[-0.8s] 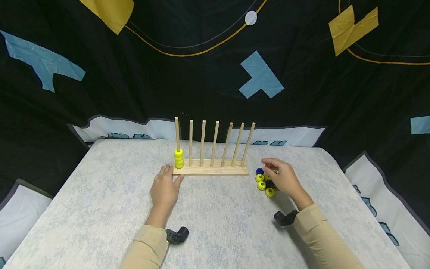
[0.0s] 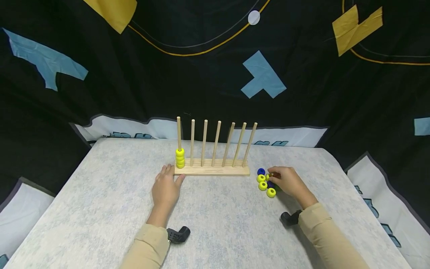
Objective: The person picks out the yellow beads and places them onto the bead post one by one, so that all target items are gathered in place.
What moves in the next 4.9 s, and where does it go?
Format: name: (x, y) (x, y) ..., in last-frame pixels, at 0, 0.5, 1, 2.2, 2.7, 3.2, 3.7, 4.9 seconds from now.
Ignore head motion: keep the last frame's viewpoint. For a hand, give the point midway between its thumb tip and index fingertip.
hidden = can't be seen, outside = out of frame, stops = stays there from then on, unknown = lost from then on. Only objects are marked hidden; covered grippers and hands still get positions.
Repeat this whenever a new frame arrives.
yellow bead: (268, 177) (268, 177) (268, 176) (248, 168) (228, 159) (218, 137) (210, 114) (178, 114)
right hand: (262, 174) (263, 174) (261, 174) (240, 167) (221, 159) (212, 136) (204, 112) (172, 114)

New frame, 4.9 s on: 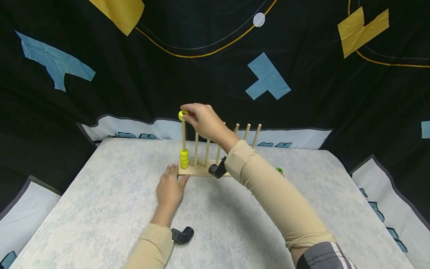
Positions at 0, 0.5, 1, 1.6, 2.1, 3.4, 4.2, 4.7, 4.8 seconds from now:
yellow bead: (183, 115) (183, 118) (184, 148) stops
right hand: (177, 114) (176, 118) (177, 117) (182, 122) (198, 130) (256, 152) (260, 170) (257, 176) (256, 177)

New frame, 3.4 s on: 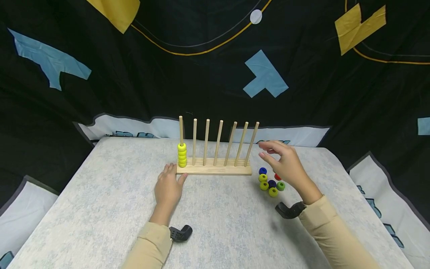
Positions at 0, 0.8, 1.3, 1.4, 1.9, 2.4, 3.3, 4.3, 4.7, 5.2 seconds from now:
yellow bead: (263, 178) (263, 178) (262, 178) (261, 178) (259, 177) (259, 175) (237, 161) (225, 122) (217, 114) (195, 111)
right hand: (254, 150) (258, 168) (255, 175) (254, 175) (251, 175) (249, 174) (229, 162) (217, 122) (207, 113) (185, 110)

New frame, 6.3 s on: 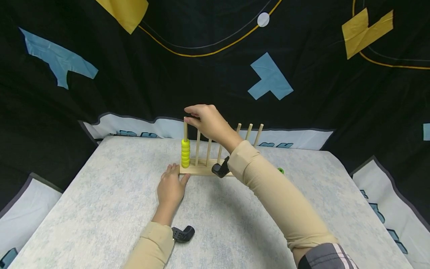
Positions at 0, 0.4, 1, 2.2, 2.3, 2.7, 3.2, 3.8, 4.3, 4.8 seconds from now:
yellow bead: (267, 188) (267, 188) (267, 188) (267, 188) (267, 188) (267, 188) (267, 187) (266, 188) (263, 190) (259, 186)
right hand: (179, 116) (183, 120) (193, 139) (230, 182) (234, 183) (252, 185) (258, 186) (257, 186) (256, 189) (251, 186)

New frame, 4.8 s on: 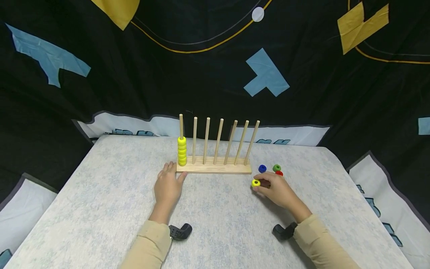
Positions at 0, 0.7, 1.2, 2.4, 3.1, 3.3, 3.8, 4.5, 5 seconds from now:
yellow bead: (255, 183) (236, 168) (228, 147) (208, 109) (183, 111) (182, 112) (182, 115) (182, 136) (182, 136)
right hand: (248, 183) (228, 168) (221, 146) (202, 109) (177, 111) (177, 112) (175, 115) (176, 113) (185, 125)

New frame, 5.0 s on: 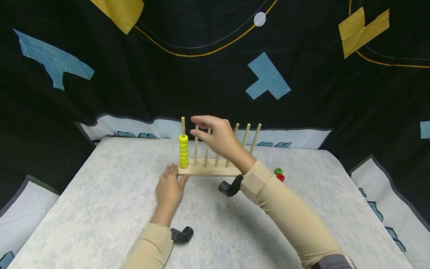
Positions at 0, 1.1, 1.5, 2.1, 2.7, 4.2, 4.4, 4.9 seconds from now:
yellow bead: hidden (275, 194) (275, 194) (275, 194) (274, 194) (253, 182) (246, 175) (236, 148)
right hand: (187, 127) (229, 150) (255, 157) (267, 183) (269, 192) (245, 182) (239, 174) (231, 148)

